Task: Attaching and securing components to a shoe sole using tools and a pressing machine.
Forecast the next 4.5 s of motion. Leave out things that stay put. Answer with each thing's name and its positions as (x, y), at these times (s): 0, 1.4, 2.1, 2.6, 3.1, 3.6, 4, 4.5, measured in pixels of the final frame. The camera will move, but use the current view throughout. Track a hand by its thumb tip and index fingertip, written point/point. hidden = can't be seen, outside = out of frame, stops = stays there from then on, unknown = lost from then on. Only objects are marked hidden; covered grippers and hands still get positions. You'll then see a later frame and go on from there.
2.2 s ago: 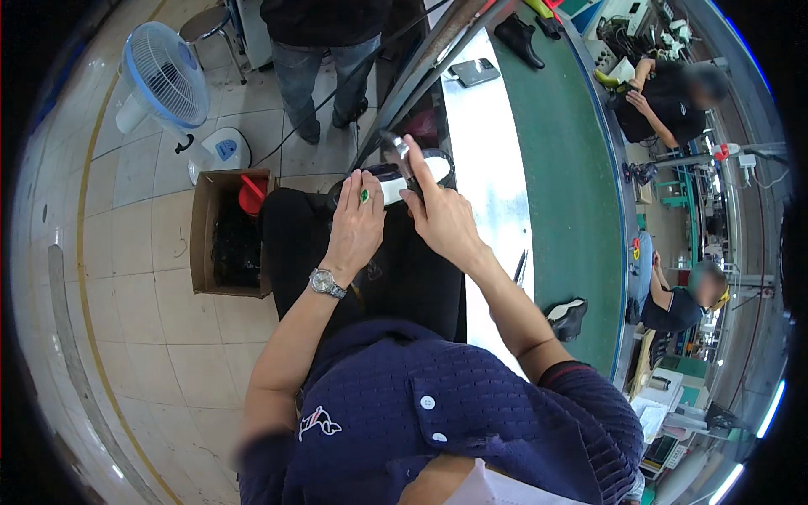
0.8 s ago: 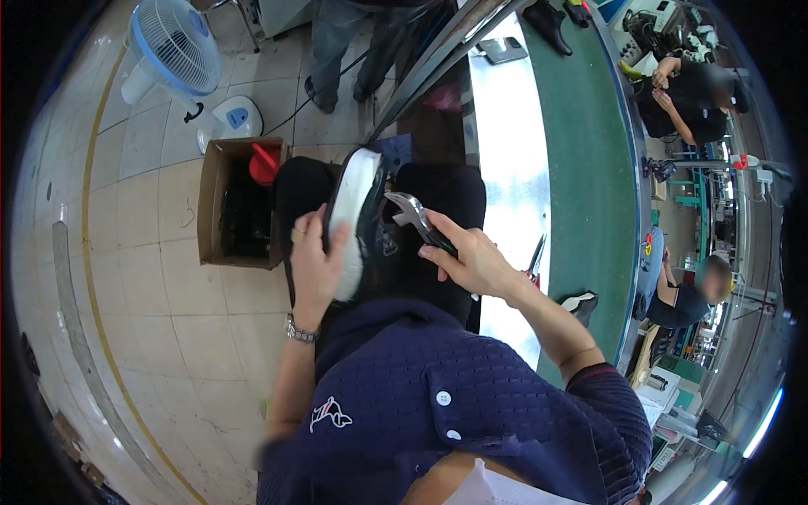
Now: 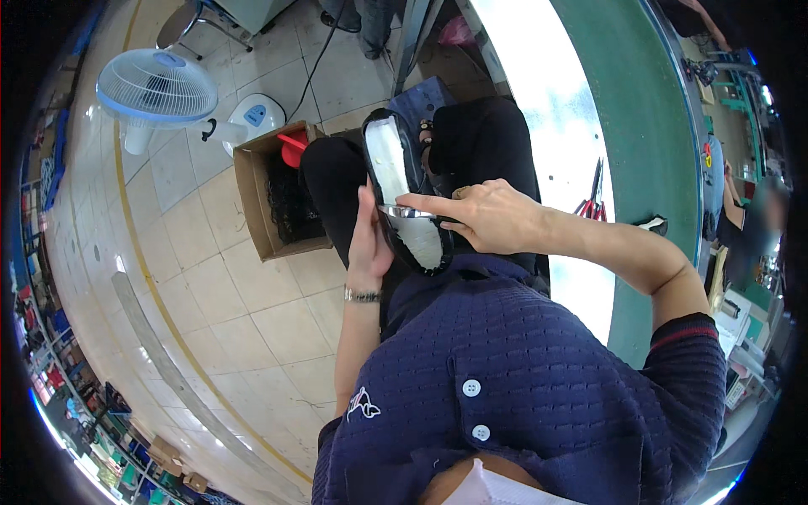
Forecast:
black ankle boot with white insole: (404, 192) (399, 195) (396, 186) (401, 183) (404, 184) (403, 193) (396, 195) (412, 160)
green-handled lasting pliers: (423, 215) (372, 187) (383, 209) (377, 271) (392, 271) (367, 151) (372, 143) (552, 159)
left hand: (353, 187)/(381, 169) (400, 200)/(391, 172) (402, 223)/(378, 187) (398, 239)/(397, 212) (425, 255)/(397, 200) (425, 255)/(420, 219) (400, 188)/(385, 163) (445, 235)/(382, 142)
right hand: (448, 229)/(404, 198) (418, 187)/(359, 167) (425, 203)/(368, 191) (425, 260)/(360, 258) (443, 263)/(388, 252) (408, 174)/(366, 135) (416, 158)/(367, 125) (542, 176)/(557, 145)

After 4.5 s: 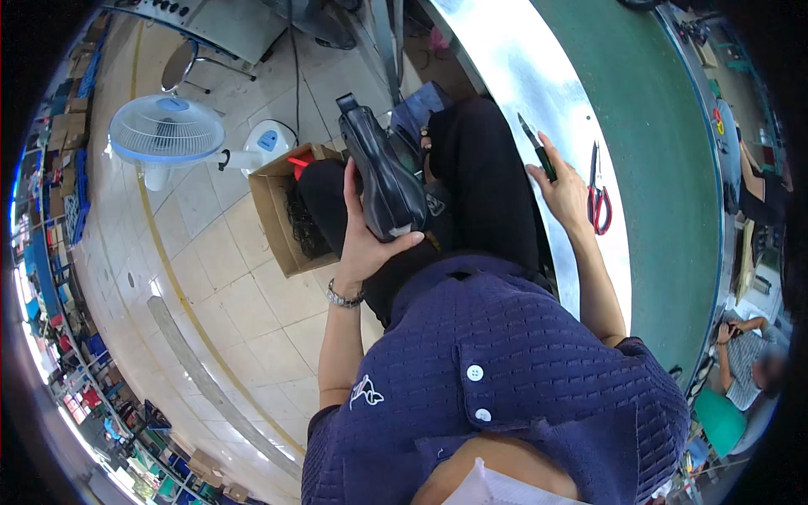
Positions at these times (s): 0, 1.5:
black ankle boot with white insole: (383, 174) (656, 153)
green-handled lasting pliers: (539, 149) (551, 174)
left hand: (423, 240)/(356, 161) (335, 176)/(299, 155)
right hand: (529, 168)/(541, 134) (630, 156)/(639, 155)

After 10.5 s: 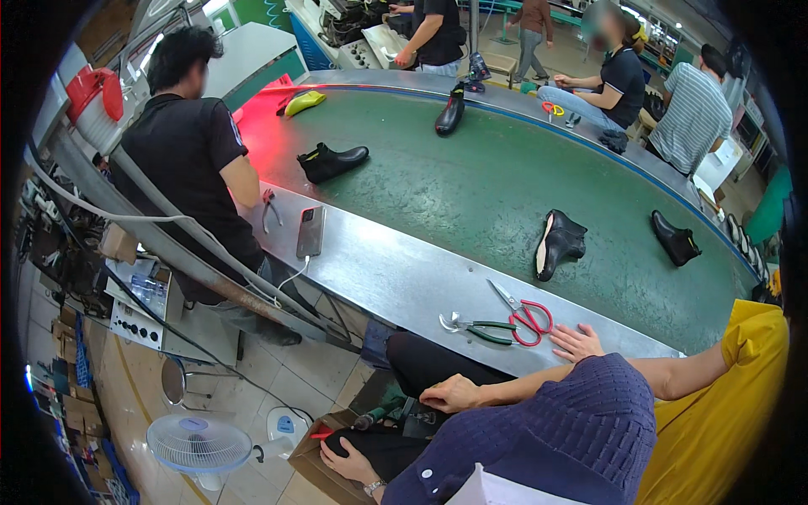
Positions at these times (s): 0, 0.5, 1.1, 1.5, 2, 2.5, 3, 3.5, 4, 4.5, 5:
right hand: (428, 403)/(424, 400) (520, 472)/(481, 475) (491, 504)/(471, 501) outside (393, 396)/(393, 402) (418, 381)/(420, 384) (416, 380)/(419, 384) stops

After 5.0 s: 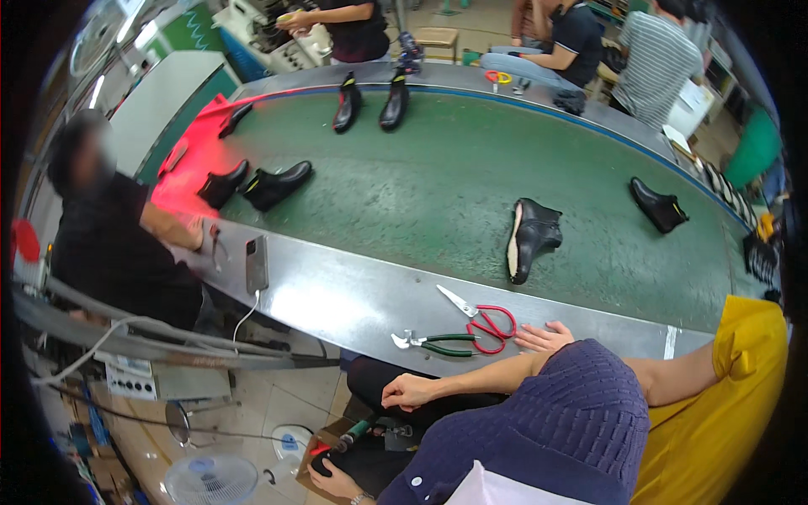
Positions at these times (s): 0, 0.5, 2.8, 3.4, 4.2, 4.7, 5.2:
black ankle boot with pull tab: (275, 186) (275, 186) (275, 186) (275, 186) (275, 186) (295, 176) (292, 187)
right hand: (385, 404)/(388, 408) (384, 405)/(389, 409) (383, 404)/(387, 408) (382, 404)/(385, 408) (321, 257)/(319, 264) (263, 204)/(262, 188) (269, 200)/(275, 194)

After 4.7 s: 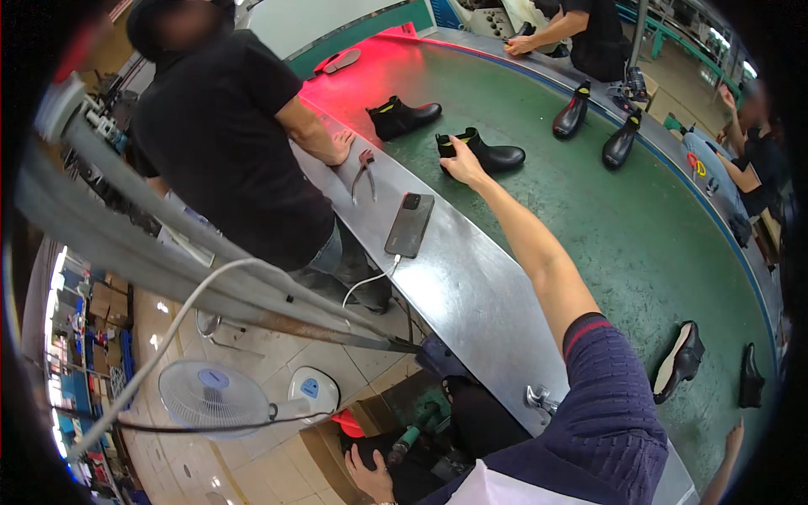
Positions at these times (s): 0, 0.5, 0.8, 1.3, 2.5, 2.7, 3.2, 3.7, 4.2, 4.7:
black ankle boot with pull tab: (482, 154) (477, 166) (516, 203) (522, 481) (528, 386) (518, 404) (514, 404) (512, 389) (511, 395) (504, 387)
right hand: (432, 165)/(436, 147) (444, 165)/(452, 162) (510, 184)/(514, 180) (528, 451)/(524, 433) (535, 419)/(538, 358) (521, 430)/(522, 369) (523, 437)/(519, 387) (518, 421)/(526, 385) (522, 433)/(529, 399) (504, 431)/(521, 376)

